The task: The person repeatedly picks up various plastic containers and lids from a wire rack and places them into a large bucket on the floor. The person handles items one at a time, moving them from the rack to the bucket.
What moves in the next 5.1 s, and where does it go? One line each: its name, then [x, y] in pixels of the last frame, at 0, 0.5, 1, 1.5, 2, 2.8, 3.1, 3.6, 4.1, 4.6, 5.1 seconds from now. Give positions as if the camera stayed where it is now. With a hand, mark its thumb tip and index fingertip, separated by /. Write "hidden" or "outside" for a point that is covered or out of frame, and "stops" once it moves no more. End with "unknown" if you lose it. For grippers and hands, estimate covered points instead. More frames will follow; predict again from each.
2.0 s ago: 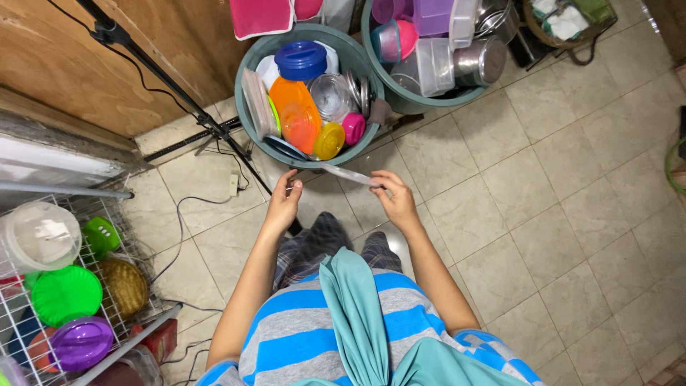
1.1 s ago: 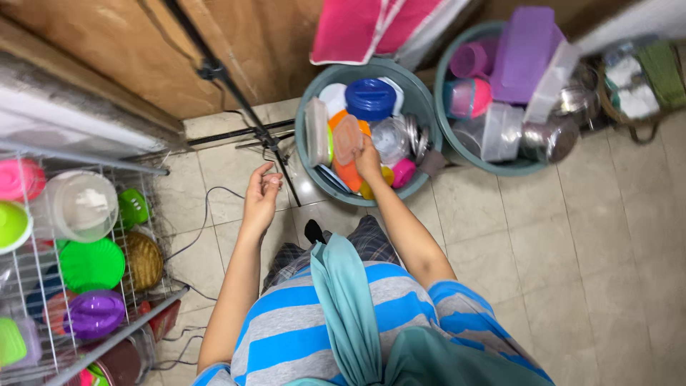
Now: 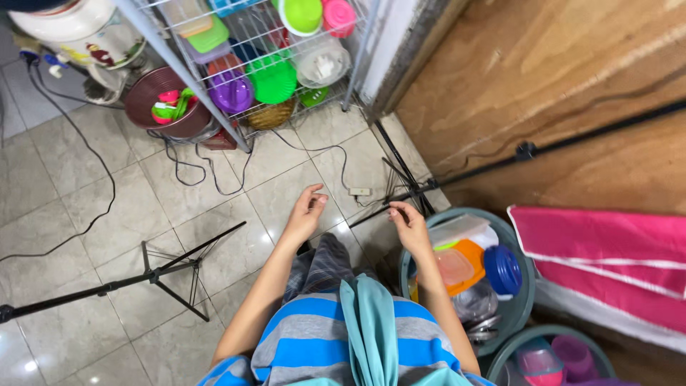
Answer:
clear rectangular container: hidden hidden outside outside outside outside [197, 30] [200, 32] [201, 38] [195, 33] [210, 26]
peach rectangular lid: [188, 14] [188, 14] [188, 14] [188, 14] [188, 14] [206, 26] [223, 68] [226, 70] [227, 73] [225, 68] [248, 61]
left hand: [324, 199]/[323, 185] [226, 167]/[224, 156] [202, 151]/[200, 142] [201, 127]/[198, 121] [200, 133]/[197, 128] [206, 128]/[204, 123] [209, 125]/[208, 119] [207, 125]/[206, 119] [201, 120]/[199, 114] [187, 129]/[185, 124] [195, 118]/[192, 110]
right hand: [393, 210]/[391, 203] [298, 153]/[295, 149] [268, 117]/[265, 114] [235, 65]/[240, 59] [237, 53]/[235, 44] [222, 53]/[216, 35] [240, 82]/[242, 76] [223, 51]/[241, 50] [228, 77]/[241, 65] [230, 62]/[242, 71] [247, 59]/[256, 57]

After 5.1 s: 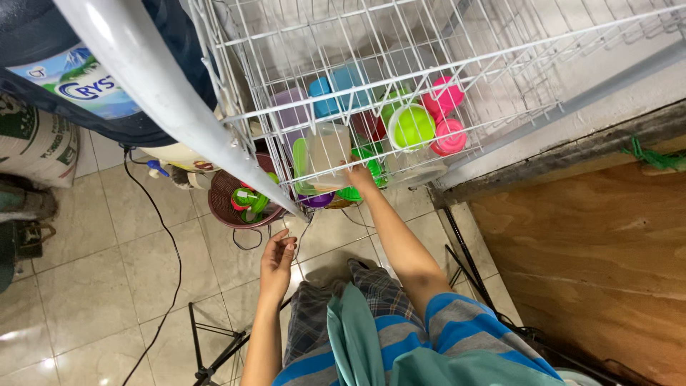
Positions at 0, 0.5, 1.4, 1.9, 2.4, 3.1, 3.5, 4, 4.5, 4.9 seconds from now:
clear rectangular container: [328, 157] [331, 156] [359, 207] [444, 292] outside outside outside outside outside outside
left hand: [292, 245]/[288, 232] [333, 190]/[307, 169] [340, 237]/[333, 222] [399, 288]/[396, 263] outside outside outside outside outside outside
right hand: [340, 162]/[347, 155] [345, 170]/[345, 163] [368, 226]/[382, 208] [435, 317]/[455, 299] outside outside outside outside outside outside

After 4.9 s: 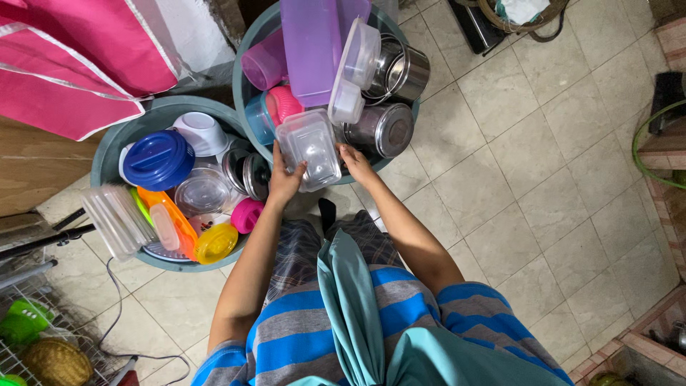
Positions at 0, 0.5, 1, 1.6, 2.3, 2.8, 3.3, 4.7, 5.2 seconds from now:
clear rectangular container: [309, 149] [302, 155] [287, 174] stops
left hand: [304, 164]/[274, 141] [299, 166]/[273, 153] [234, 215]/[197, 206] outside outside outside outside outside outside/[126, 371]
right hand: [340, 148]/[335, 144] [324, 161]/[331, 145] [284, 168]/[281, 154] [158, 342]/[142, 336] outside outside outside outside [200, 362]/[204, 319]

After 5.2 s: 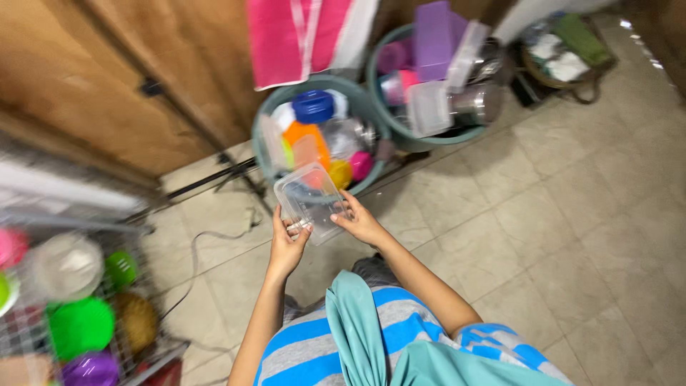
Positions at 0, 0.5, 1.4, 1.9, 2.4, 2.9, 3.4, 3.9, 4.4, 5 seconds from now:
clear rectangular container: [311, 202] [410, 171] [410, 128] stops
large translucent divided container: [466, 56] [466, 56] [466, 56] [466, 56] [463, 78] [455, 75] [450, 70] [436, 65] stops
left hand: [310, 228]/[278, 204] [402, 194]/[381, 166] [403, 143]/[386, 126] [404, 139]/[387, 123] [401, 131]/[381, 112] [394, 130]/[373, 114] [385, 128]/[365, 113] [381, 127]/[358, 113] [367, 136]/[342, 126] [308, 214]/[280, 218]
right hand: [335, 220]/[341, 194] [428, 190]/[434, 172] [423, 137]/[432, 127] [429, 132]/[433, 127] [441, 102]/[470, 85] [439, 90]/[441, 78] [435, 94]/[446, 64] [429, 91]/[440, 61] [421, 86]/[425, 68] [331, 146]/[322, 132]

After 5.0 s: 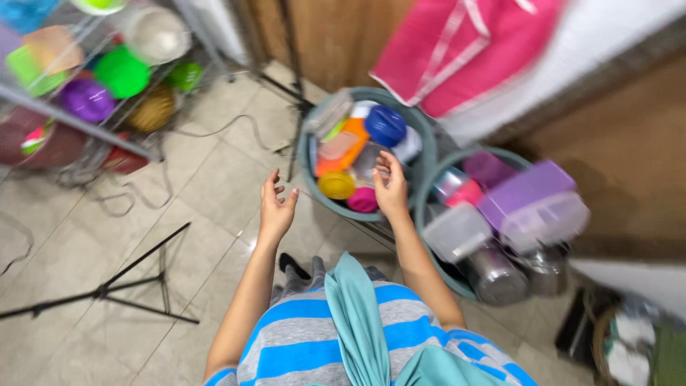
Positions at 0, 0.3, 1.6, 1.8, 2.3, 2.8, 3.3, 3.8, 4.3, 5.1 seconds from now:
peach rectangular lid: [54, 49] [54, 49] [54, 49] [54, 49] [66, 47] [79, 45] [182, 86] [321, 172] [389, 210] [363, 159]
left hand: [296, 191]/[276, 170] [176, 200]/[149, 184] [1, 118]/outside outside outside [7, 113]/[2, 108] [106, 89]/[108, 75] [246, 150]/[257, 133] [330, 181]/[343, 165] [306, 148]/[309, 130]
right hand: [373, 171]/[381, 154] [254, 167]/[253, 148] [97, 64]/[95, 53] [73, 58]/[74, 45] [64, 74]/[76, 30] [94, 50]/[98, 44] [195, 98]/[199, 95] [318, 194]/[326, 191] [384, 225]/[394, 223] [368, 167]/[384, 163]

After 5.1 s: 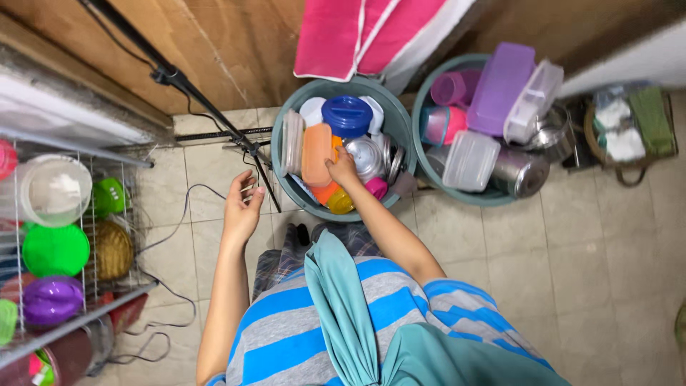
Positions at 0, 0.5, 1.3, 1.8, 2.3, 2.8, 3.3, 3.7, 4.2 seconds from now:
peach rectangular lid: [317, 154] [287, 178] stops
lime green rectangular lid: [5, 322] [5, 322] [5, 322] [5, 322] outside [3, 303] [30, 276] [104, 256] [194, 245]
left hand: [262, 190]/[251, 171] [207, 245]/[188, 233] outside outside outside outside outside [28, 372]/[5, 368] [134, 307]/[119, 290]
right hand: [326, 158]/[336, 143] [261, 166]/[255, 158] [113, 289]/[106, 286] [52, 296]/[48, 295] outside outside [30, 266]/[34, 265] [112, 244]/[111, 248] [206, 247]/[203, 244]

